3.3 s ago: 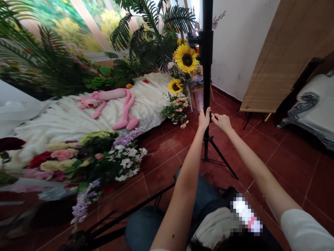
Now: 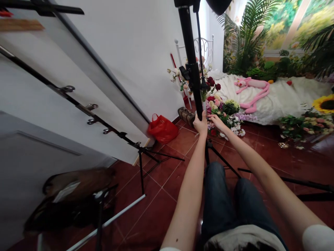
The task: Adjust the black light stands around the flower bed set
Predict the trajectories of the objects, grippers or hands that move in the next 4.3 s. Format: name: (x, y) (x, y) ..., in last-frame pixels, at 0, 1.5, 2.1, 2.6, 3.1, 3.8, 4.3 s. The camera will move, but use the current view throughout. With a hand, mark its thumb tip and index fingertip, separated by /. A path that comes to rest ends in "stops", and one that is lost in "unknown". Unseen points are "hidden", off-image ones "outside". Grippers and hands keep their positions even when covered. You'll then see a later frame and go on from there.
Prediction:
black light stand with dome lamp: (199, 107) (198, 107) (198, 106) (199, 112) (200, 117) stops
left hand: (202, 111)/(203, 114) (204, 110)/(204, 114) (204, 110)/(204, 114) (206, 114)/(204, 115) (208, 121)/(205, 119) (208, 119)/(204, 120) (209, 119)/(203, 121)
right hand: (209, 118)/(209, 118) (203, 113)/(207, 117) (199, 101)/(200, 95) (187, 90)/(191, 82) (188, 111)/(193, 101) (208, 123)/(206, 118) (210, 116)/(205, 118)

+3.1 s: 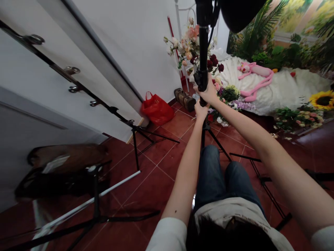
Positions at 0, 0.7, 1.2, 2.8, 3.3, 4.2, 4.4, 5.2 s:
black light stand with dome lamp: (203, 94) (203, 96) (203, 96) (202, 96) (202, 96) (203, 95) (205, 96) (224, 112)
left hand: (209, 102)/(206, 100) (209, 101)/(205, 101) (211, 100)/(204, 102) (212, 101)/(204, 103) (210, 100)/(204, 102) (210, 99)/(204, 101) (210, 99)/(204, 100) (316, 139)/(310, 136)
right hand: (190, 88)/(196, 77) (209, 104)/(207, 99) (212, 97)/(206, 99) (204, 96)/(206, 100) (210, 91)/(204, 100) (224, 131)/(222, 136) (247, 149)/(245, 151) outside

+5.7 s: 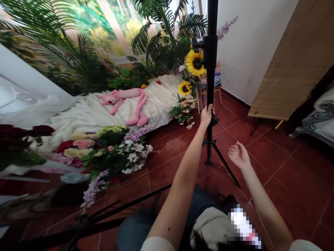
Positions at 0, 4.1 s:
black light stand with studio light: (210, 99) (204, 119)
right hand: (234, 142)/(234, 147) (208, 86)/(217, 70)

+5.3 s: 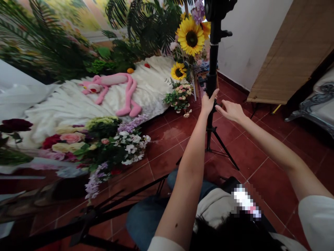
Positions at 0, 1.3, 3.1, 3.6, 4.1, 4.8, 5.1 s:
black light stand with dome lamp: (47, 233) (47, 233) (47, 233) outside hidden outside hidden
black light stand with studio light: (211, 94) (211, 94) (186, 157) stops
right hand: (216, 104)/(220, 109) (215, 105)/(220, 110) (30, 210)/(73, 208) outside unknown

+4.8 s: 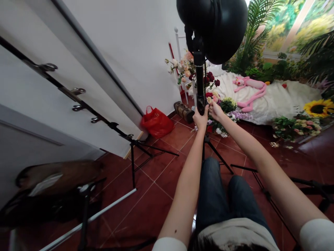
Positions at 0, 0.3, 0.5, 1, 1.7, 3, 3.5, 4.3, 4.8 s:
left hand: (207, 105)/(202, 105) (206, 105)/(202, 106) (201, 108)/(201, 106) (201, 109)/(202, 108) (205, 105)/(203, 108) stops
right hand: (210, 97)/(209, 104) (206, 100)/(207, 98) (197, 112)/(201, 103) (194, 98)/(199, 95) (190, 75)/(195, 66) (203, 107)/(207, 109) (203, 108)/(205, 110) (203, 105)/(206, 108) (220, 121)/(220, 126)

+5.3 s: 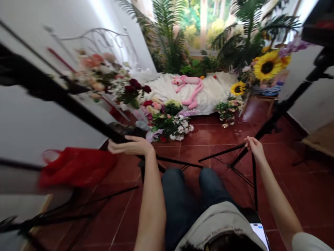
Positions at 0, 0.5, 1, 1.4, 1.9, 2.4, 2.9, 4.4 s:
black light stand with studio light: (282, 110) (282, 110) (283, 116) (284, 117) (288, 117) (285, 117) (285, 116) (294, 108)
right hand: (247, 137)/(245, 141) (283, 130)/(281, 134) (280, 127)/(284, 128) (280, 127)/(284, 127) (278, 126)/(280, 128) (285, 129)/(277, 134) (272, 120)/(280, 115) (286, 96)/(290, 94)

